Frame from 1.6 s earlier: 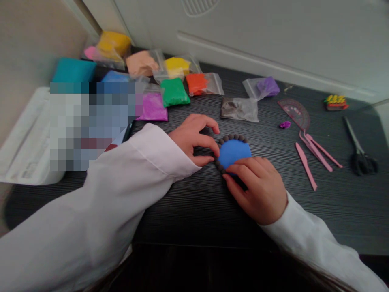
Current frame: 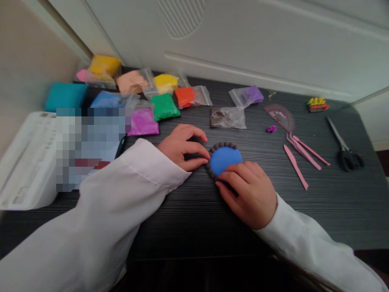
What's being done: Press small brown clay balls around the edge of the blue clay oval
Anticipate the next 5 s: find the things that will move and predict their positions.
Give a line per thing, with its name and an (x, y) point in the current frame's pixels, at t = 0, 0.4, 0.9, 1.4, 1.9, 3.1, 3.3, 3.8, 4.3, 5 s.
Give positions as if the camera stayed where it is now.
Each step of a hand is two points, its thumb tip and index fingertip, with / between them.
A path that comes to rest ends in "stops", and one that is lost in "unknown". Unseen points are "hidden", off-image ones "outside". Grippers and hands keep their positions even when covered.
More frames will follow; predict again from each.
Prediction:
small brown clay ball: hidden hidden (253, 166) (253, 166) (253, 166) (253, 166) (251, 167) (315, 115) hidden hidden
left hand: (206, 161)/(209, 158) (207, 154)/(212, 146) (204, 145)/(207, 136) (200, 135)/(201, 131) (200, 134)/(200, 131) (202, 135)/(201, 132) (202, 136)/(201, 133) (217, 101)/(215, 101) unknown
right hand: (222, 186)/(219, 181) (221, 186)/(218, 180) (298, 154)/(298, 136) (258, 165)/(260, 164) (259, 158)/(256, 154) (266, 176)/(262, 171) (257, 171)/(252, 168) (337, 132)/(340, 117) unknown

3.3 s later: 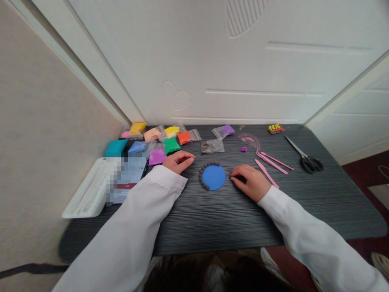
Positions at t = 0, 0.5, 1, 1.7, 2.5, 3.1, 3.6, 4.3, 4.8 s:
small brown clay ball: (231, 177) (231, 141) (226, 107) (215, 118) (223, 117) (219, 116) (216, 108) (227, 110) (226, 109)
left hand: (194, 160)/(194, 158) (195, 140)/(196, 140) (207, 113)/(209, 105) (210, 117)/(215, 115) (210, 117)/(215, 111) (214, 120)/(221, 111) (210, 112)/(218, 100) (207, 107)/(203, 89) (209, 96)/(199, 109)
right hand: (235, 179)/(231, 178) (236, 147)/(237, 141) (234, 106)/(240, 88) (222, 119)/(224, 97) (231, 118)/(229, 117) (226, 120)/(222, 117) (228, 118)/(219, 107) (229, 116)/(232, 99) (234, 117)/(229, 102)

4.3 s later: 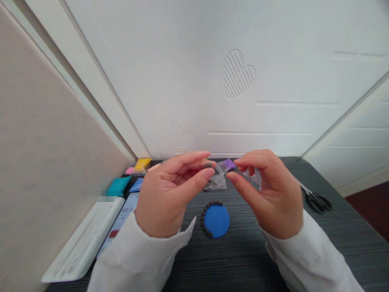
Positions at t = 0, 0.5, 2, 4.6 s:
small brown clay ball: (231, 170) (231, 170) hidden (248, 218)
left hand: (215, 171)/(210, 155) (216, 167)/(208, 172) (204, 163)/(205, 146) (232, 186)/(242, 160)
right hand: (234, 177)/(235, 166) (238, 178)/(233, 170) (243, 174)/(240, 166) (303, 221)/(362, 137)

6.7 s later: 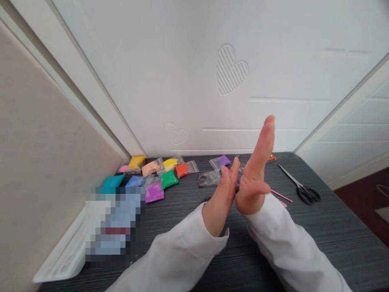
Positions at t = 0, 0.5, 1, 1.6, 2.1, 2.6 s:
small brown clay ball: (236, 189) (227, 189) hidden hidden hidden (231, 192)
right hand: (246, 203)/(262, 130) (242, 205)/(252, 131) (231, 199)/(233, 136) (218, 215)/(220, 146) unknown

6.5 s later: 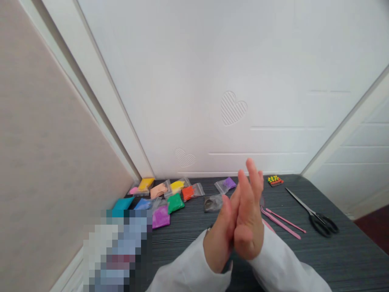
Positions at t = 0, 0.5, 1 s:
right hand: (245, 247)/(241, 174) (248, 236)/(241, 171) (255, 233)/(246, 168)

